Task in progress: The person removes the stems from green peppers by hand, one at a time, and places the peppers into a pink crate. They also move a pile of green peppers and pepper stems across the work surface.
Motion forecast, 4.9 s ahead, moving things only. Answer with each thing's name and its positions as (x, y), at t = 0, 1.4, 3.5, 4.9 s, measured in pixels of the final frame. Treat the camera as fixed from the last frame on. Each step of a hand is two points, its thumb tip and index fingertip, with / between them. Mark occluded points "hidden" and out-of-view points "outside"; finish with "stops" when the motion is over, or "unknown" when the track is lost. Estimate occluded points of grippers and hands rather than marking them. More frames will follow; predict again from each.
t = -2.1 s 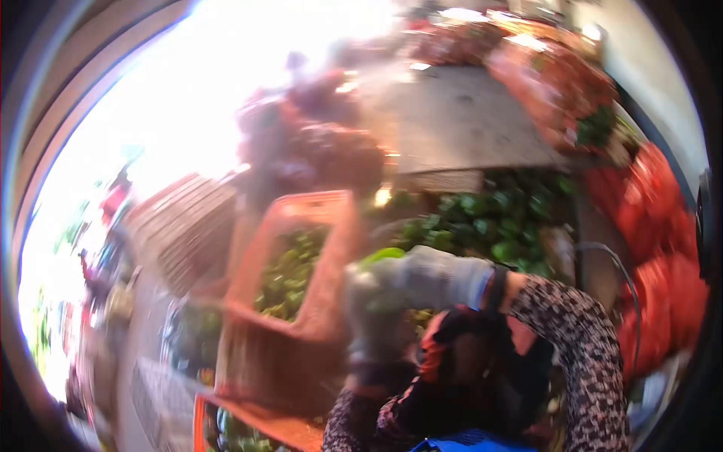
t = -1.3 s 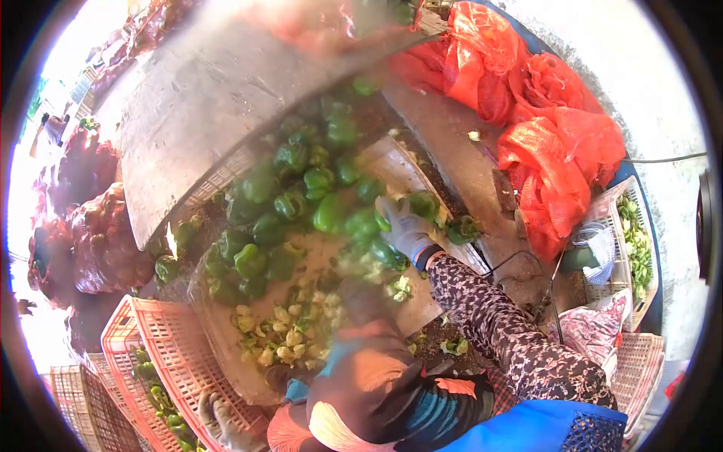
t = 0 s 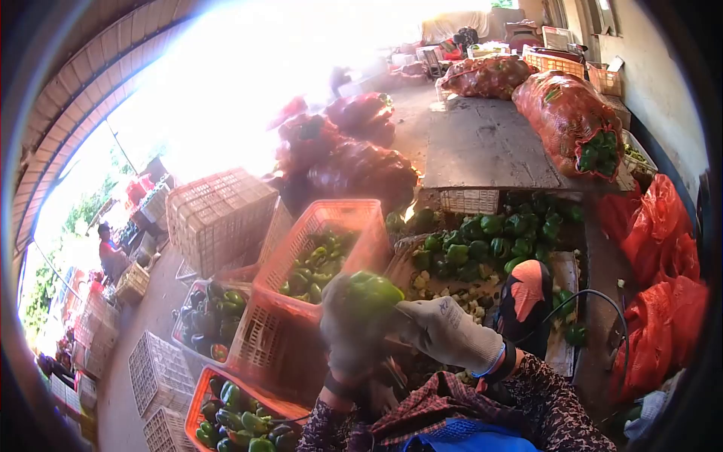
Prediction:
green bell pepper: (366, 298) (396, 329) hidden hidden
green bell pepper: hidden hidden (455, 250) (402, 302)
small knife: (398, 307) hidden hidden (380, 281)
left hand: (388, 309)/(341, 272) (390, 317)/(398, 311) (351, 276)/(344, 277) (377, 309)/(373, 289)
right hand: (393, 326)/(393, 316) (407, 323)/(399, 316) (444, 261)/(443, 258) (383, 313)/(377, 295)

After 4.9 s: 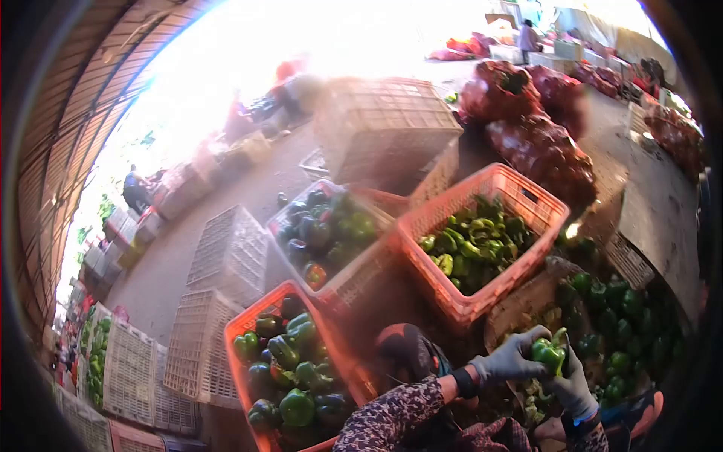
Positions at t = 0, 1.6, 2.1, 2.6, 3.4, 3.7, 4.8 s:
green bell pepper: (549, 355) (499, 298) (439, 264) stops
green bell pepper: hidden hidden (595, 333) (579, 317) (511, 336) (527, 346) (542, 395)
small knife: (564, 337) (576, 278) hidden hidden (527, 366) (537, 355) hidden
left hand: (542, 368)/(551, 340) (516, 296)/(512, 284) (507, 289)/(500, 273) (520, 291)/(513, 275) (514, 343)/(492, 308) (535, 361)/(516, 321) (536, 393)/(546, 376)
right hand: (544, 377)/(548, 347) (565, 291)/(553, 287) (585, 335)/(601, 333) (583, 331)/(574, 335) (538, 372)/(536, 368) (534, 376)/(533, 365) (558, 412)/(556, 378)

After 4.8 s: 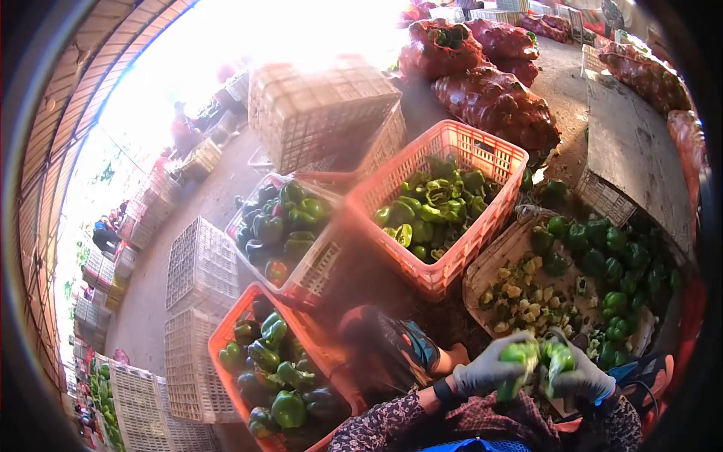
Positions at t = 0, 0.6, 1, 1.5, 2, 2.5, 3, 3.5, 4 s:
green bell pepper: (531, 364) (480, 294) (515, 317) (498, 233) (460, 227) hidden hidden hidden hidden
green bell pepper: (555, 264) (555, 264) (555, 264) (555, 264) (556, 249) (540, 283) (535, 334) (536, 341) (551, 350)
small knife: hidden (502, 275) hidden hidden hidden hidden (559, 357) (541, 368) hidden
left hand: (524, 361)/(533, 340) (495, 316)/(473, 272) (512, 323)/(510, 299) (511, 225)/(492, 211) (480, 232)/(464, 227) (536, 280)/(528, 254) (534, 338)/(528, 295) (543, 348)/(533, 321) (557, 354)/(545, 305)
right hand: (552, 380)/(545, 341) (489, 308)/(493, 294) (516, 330)/(512, 326) (556, 290)/(562, 279) (553, 257)/(566, 247) (540, 305)/(557, 263) (553, 368)/(554, 358) (539, 374)/(535, 376) (562, 368)/(568, 342)

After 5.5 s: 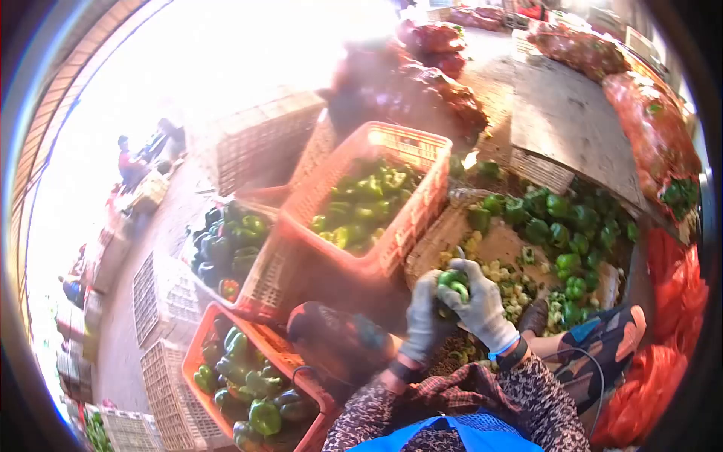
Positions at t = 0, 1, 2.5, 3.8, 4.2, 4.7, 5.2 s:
green bell pepper: (453, 286) (391, 202) hidden hidden hidden hidden hidden
green bell pepper: (515, 211) (515, 211) (472, 293) (440, 286) (480, 321) (446, 285) (395, 268)
small knife: (461, 255) (526, 243) (480, 265) hidden (491, 289) (477, 228) (419, 250)
left hand: (457, 300)/(438, 274) (394, 209)/(385, 197) (469, 314)/(467, 260) (443, 302)/(433, 271) (483, 337)/(476, 305) (400, 281)/(414, 269) (417, 273)/(384, 241)
right hand: (445, 291)/(455, 265) (509, 269)/(520, 248) (480, 275)/(481, 273) (477, 325)/(486, 296) (483, 343)/(488, 301) (462, 281)/(461, 237) (402, 256)/(403, 229)

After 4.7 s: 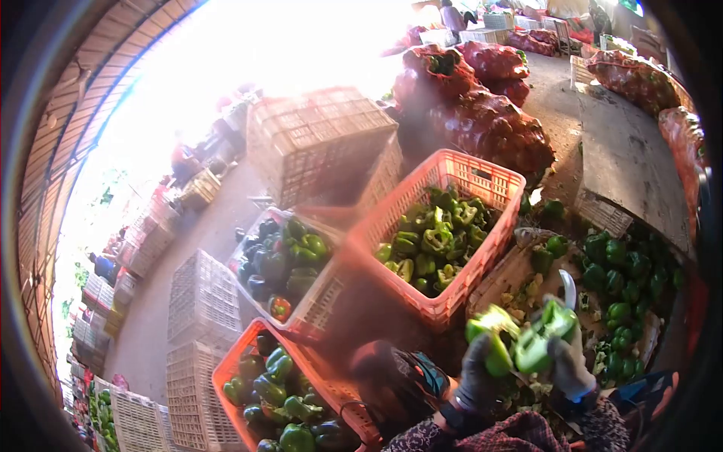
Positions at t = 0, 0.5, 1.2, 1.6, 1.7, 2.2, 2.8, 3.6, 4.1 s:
green bell pepper: (520, 339) (470, 315) (487, 335) (439, 210) (439, 210) (439, 210) hidden hidden hidden
green bell pepper: (541, 259) (541, 259) (541, 259) (541, 259) (541, 259) (540, 264) (518, 329) (489, 341) (530, 360)
small knife: (568, 290) (507, 306) (571, 306) (598, 293) (575, 283) (570, 286) (559, 294) (511, 373) (549, 345)
left hand: (483, 337)/(495, 323) (496, 326)/(468, 291) (514, 332)/(502, 302) (485, 256)/(476, 240) (489, 267)/(485, 250) (486, 261)/(482, 248) (524, 342)/(521, 307) (500, 363)/(473, 320) (540, 383)/(537, 351)
right hand: (548, 345)/(550, 297) (491, 313)/(492, 281) (558, 332)/(558, 312) (584, 304)/(593, 295) (570, 285)/(576, 279) (542, 259)/(549, 253) (547, 339)/(554, 308) (514, 386)/(508, 379) (529, 393)/(541, 355)

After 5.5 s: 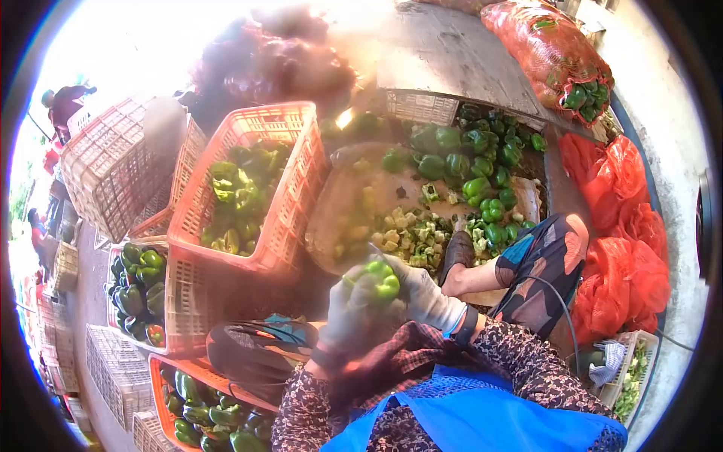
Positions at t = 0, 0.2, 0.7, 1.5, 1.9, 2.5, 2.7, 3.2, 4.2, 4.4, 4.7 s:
green bell pepper: (376, 282) (366, 251) hidden hidden hidden hidden hidden hidden hidden hidden hidden
green bell pepper: (394, 160) (394, 160) (394, 160) (399, 181) (351, 206) (319, 270) (325, 272) (291, 268) (397, 292) (392, 260) (391, 231)
small knife: (376, 251) (404, 212) (396, 93) hidden hidden (351, 284) (355, 281) hidden hidden hidden hidden
left hand: (369, 272)/(378, 267) (321, 247)/(343, 239) (326, 205)/(303, 179) (287, 192)/(277, 178) (325, 215)/(330, 209) (328, 291)/(293, 246) (344, 296)/(300, 249) (293, 286)/(265, 239) (393, 305)/(384, 280) (294, 247)/(306, 234) (304, 234)/(299, 229)
right hand: (377, 307)/(374, 254) (383, 246)/(395, 207) (396, 116)/(396, 105) (396, 183)/(405, 165) (362, 224)/(353, 190) (359, 296)/(351, 290) (356, 297)/(353, 290) (387, 306)/(382, 286) (419, 302)/(391, 270) (404, 278)/(386, 254) (382, 257)/(390, 199)

